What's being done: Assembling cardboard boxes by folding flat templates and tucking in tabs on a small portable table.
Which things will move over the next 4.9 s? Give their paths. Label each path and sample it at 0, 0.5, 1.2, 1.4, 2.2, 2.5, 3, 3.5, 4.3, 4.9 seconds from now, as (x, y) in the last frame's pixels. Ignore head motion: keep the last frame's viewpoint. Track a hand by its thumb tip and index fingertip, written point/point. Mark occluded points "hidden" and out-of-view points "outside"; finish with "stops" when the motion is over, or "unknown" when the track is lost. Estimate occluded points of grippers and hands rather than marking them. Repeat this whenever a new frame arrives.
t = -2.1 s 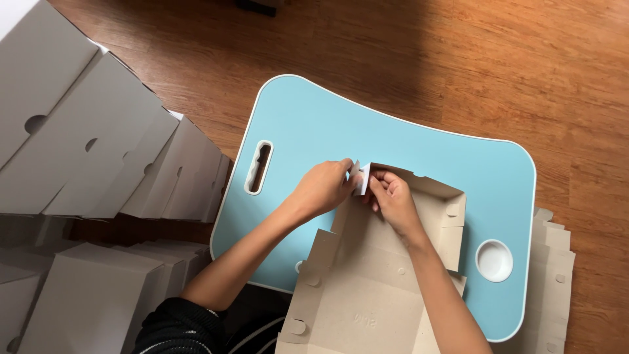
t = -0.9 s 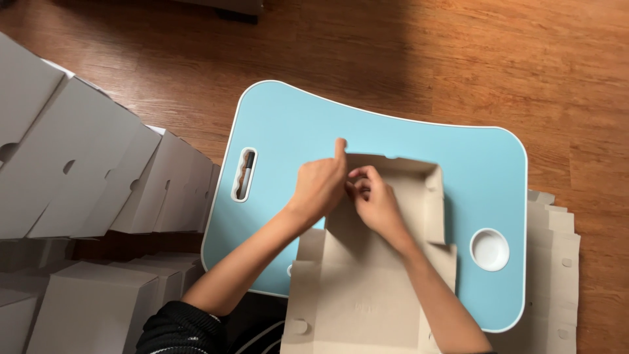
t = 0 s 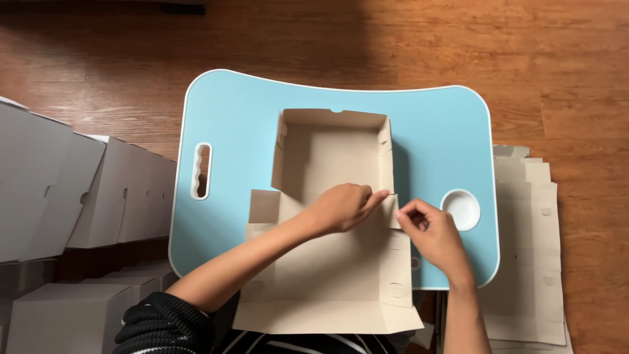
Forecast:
white and tan folding cardboard box: (330, 221) (325, 219) (332, 170) (338, 154) (335, 150) (336, 141) (335, 142) (335, 126) (354, 100) (357, 100)
left hand: (382, 195)/(361, 211) (382, 201)/(361, 207) (382, 196)/(374, 197) (380, 187)/(386, 173) (376, 194)/(388, 170) (369, 192)/(381, 166) (361, 196)/(385, 169) (377, 227)/(375, 219) (350, 176)/(356, 175) (354, 170)/(356, 169)
right hand: (398, 218)/(398, 221) (396, 242)/(406, 255) (404, 188)/(401, 199) (399, 186)/(397, 198) (392, 181)/(388, 191) (396, 179)/(388, 191) (372, 184)/(382, 180) (377, 186)/(397, 170) (365, 187)/(392, 172) (365, 185)/(382, 181)

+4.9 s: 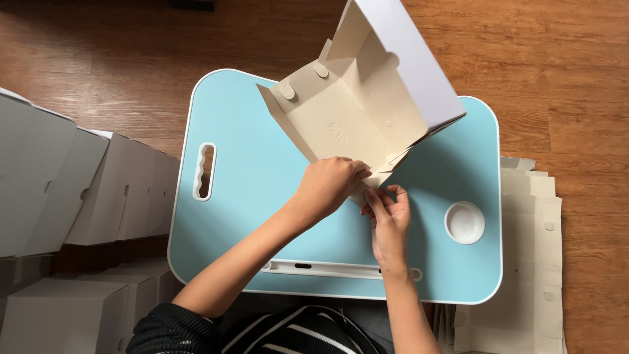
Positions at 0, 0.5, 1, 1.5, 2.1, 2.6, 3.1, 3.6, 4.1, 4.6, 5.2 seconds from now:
white and tan folding cardboard box: (366, 106) (368, 106) (368, 102) (359, 103) (369, 113) (403, 142) (393, 164) (375, 155) (349, 158) (334, 161) (324, 160)
left hand: (359, 177)/(361, 175) (354, 194)/(356, 190) (342, 188)/(357, 181) (352, 212)/(365, 183) (287, 174)/(296, 180) (402, 178)/(399, 180) (403, 224)/(426, 180) (391, 193)/(400, 183) (381, 200)/(395, 201) (376, 201)/(390, 188) (373, 199)/(386, 199)
right hand: (369, 192)/(387, 188) (361, 189)/(385, 183) (377, 192)/(400, 187) (375, 198)/(384, 183) (409, 215)/(430, 208) (346, 256)/(420, 215) (369, 239)/(424, 234) (423, 228)/(439, 225) (404, 206)/(407, 215) (400, 197)/(401, 214) (392, 189)/(397, 205)

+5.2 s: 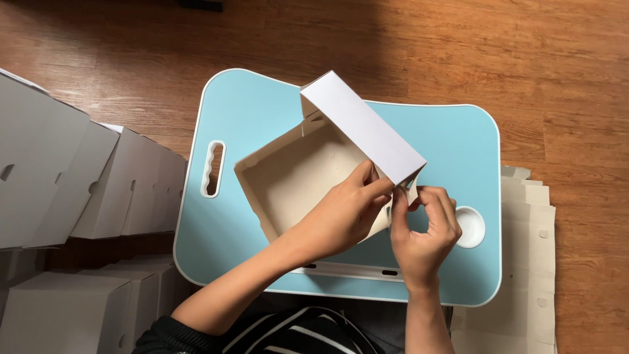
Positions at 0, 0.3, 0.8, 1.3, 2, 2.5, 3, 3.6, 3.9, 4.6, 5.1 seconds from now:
white and tan folding cardboard box: (336, 157) (337, 156) (339, 160) (339, 144) (339, 144) (334, 144) (341, 153) (331, 173) (313, 163) (360, 196) (371, 197)
left hand: (384, 196)/(396, 196) (378, 193)/(396, 183) (374, 222)/(381, 207) (380, 195)/(392, 185) (382, 184)/(372, 192) (376, 184)/(371, 195) (384, 188)/(376, 173) (381, 209)/(387, 190) (375, 195)/(385, 178) (306, 257)/(333, 260) (307, 164)/(302, 160)
right hand: (401, 187)/(406, 203) (403, 194)/(409, 205) (416, 187)/(419, 198) (391, 199)/(405, 198) (399, 198)/(399, 200) (392, 199)/(392, 203) (397, 197)/(400, 193) (400, 200)/(392, 187) (390, 210)/(382, 183) (465, 128)/(441, 120) (402, 170)/(409, 154)

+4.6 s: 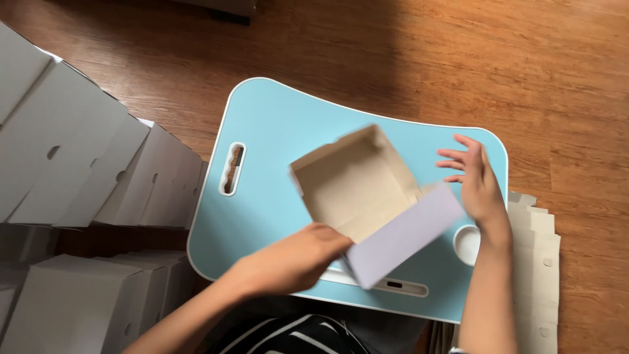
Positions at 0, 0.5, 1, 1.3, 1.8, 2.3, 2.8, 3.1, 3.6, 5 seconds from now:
white and tan folding cardboard box: (374, 202) (380, 208) (395, 157) (381, 187) (368, 192) (369, 195) (367, 192) (370, 189) (195, 249) outside
left hand: (318, 256)/(344, 261) (324, 169)/(317, 166) (316, 153)/(337, 99) (291, 167)/(325, 139) (292, 180)/(317, 173) (367, 226)/(370, 188) (356, 197)/(368, 172) (346, 195)/(352, 157) (115, 334)/(34, 308) outside
right hand: (477, 146)/(453, 139) (412, 184)/(419, 170) (452, 170)/(472, 129) (435, 205)/(448, 164) (414, 219)/(417, 196) (421, 221)/(420, 200) (420, 205)/(436, 177) (409, 201)/(418, 180) (258, 209)/(257, 177) (29, 313)/(52, 275)

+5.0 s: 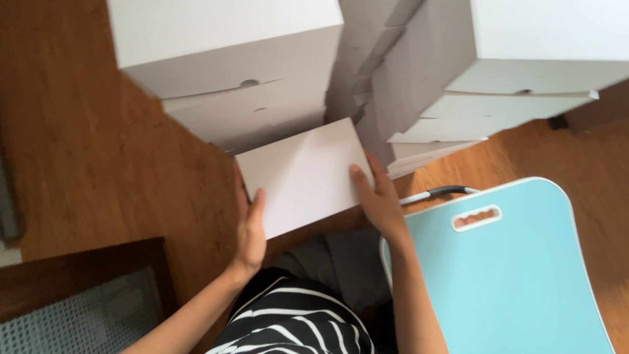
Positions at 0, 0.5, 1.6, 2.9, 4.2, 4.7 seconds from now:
white and tan folding cardboard box: (305, 177) (313, 188) hidden hidden hidden hidden
left hand: (260, 190)/(234, 164) (353, 300)/(326, 285) outside outside outside (531, 280)/(563, 297)
right hand: (351, 164)/(359, 150) (560, 340)/(551, 293) outside outside outside outside

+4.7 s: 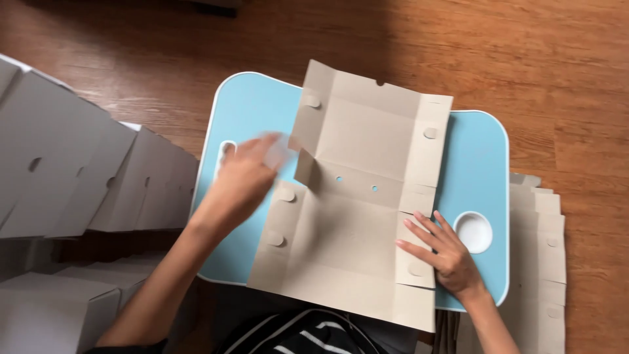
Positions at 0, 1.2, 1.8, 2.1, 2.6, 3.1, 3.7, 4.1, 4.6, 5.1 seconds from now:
white and tan cardboard box template: (354, 195) (368, 154) (370, 154) (370, 154) (358, 197) (360, 210) (359, 220) (362, 221) (358, 176) (355, 173)
left hand: (267, 169)/(294, 148) (367, 190)/(379, 164) (324, 139)/(305, 120) (305, 133)/(295, 108) (278, 136)/(292, 140) (333, 124)/(348, 84) (359, 174)/(367, 134) (338, 153)/(327, 119) (323, 83)/(344, 60) (404, 300)/(400, 270)
right hand: (435, 241)/(399, 241) (370, 180)/(371, 151) (428, 164)/(446, 146) (452, 171)/(472, 149) (502, 186)/(481, 170) (406, 134)/(406, 92) (353, 171)/(368, 135) (389, 164)/(411, 136) (413, 106)/(440, 80) (418, 232)/(425, 233)

